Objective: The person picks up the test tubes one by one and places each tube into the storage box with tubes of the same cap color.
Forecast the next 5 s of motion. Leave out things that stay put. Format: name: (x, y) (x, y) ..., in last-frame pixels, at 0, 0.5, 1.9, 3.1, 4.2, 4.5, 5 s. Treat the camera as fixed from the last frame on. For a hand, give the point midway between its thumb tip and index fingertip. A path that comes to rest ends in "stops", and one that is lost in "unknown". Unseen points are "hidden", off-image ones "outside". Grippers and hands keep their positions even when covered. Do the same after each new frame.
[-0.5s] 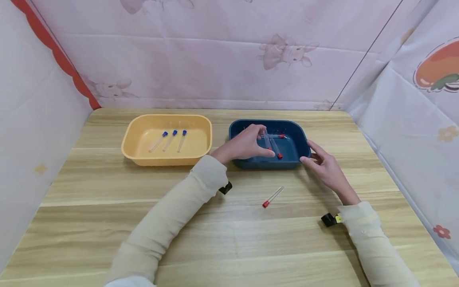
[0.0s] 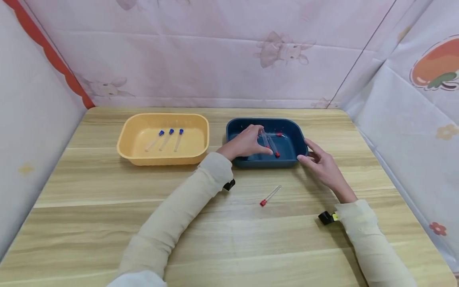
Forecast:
left hand: (264, 140) (265, 142) (262, 143) (268, 148) (272, 186) (273, 191) (270, 195)

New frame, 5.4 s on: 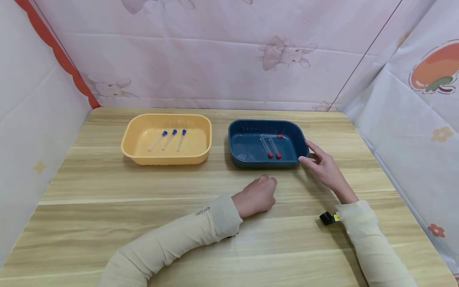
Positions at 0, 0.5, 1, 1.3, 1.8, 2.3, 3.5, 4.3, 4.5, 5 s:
clear test tube with red cap: (270, 195) (267, 196) (266, 196) (266, 196) (265, 197) (267, 192) (260, 135) (260, 131) (261, 133) (260, 136)
left hand: (269, 195) (267, 198) (265, 201) (264, 202) (263, 202) (266, 193) (261, 137) (261, 132) (261, 133) (259, 137)

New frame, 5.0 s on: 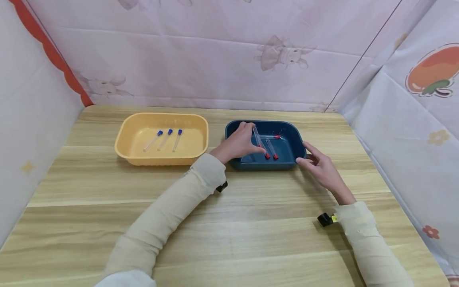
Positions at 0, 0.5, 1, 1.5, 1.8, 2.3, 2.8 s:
clear test tube with red cap: (257, 137) (257, 143) (256, 147) (256, 148) (256, 148) (256, 148) hidden
left hand: (257, 138) (257, 144) (255, 151) (255, 150) (255, 149) (254, 149) (255, 145)

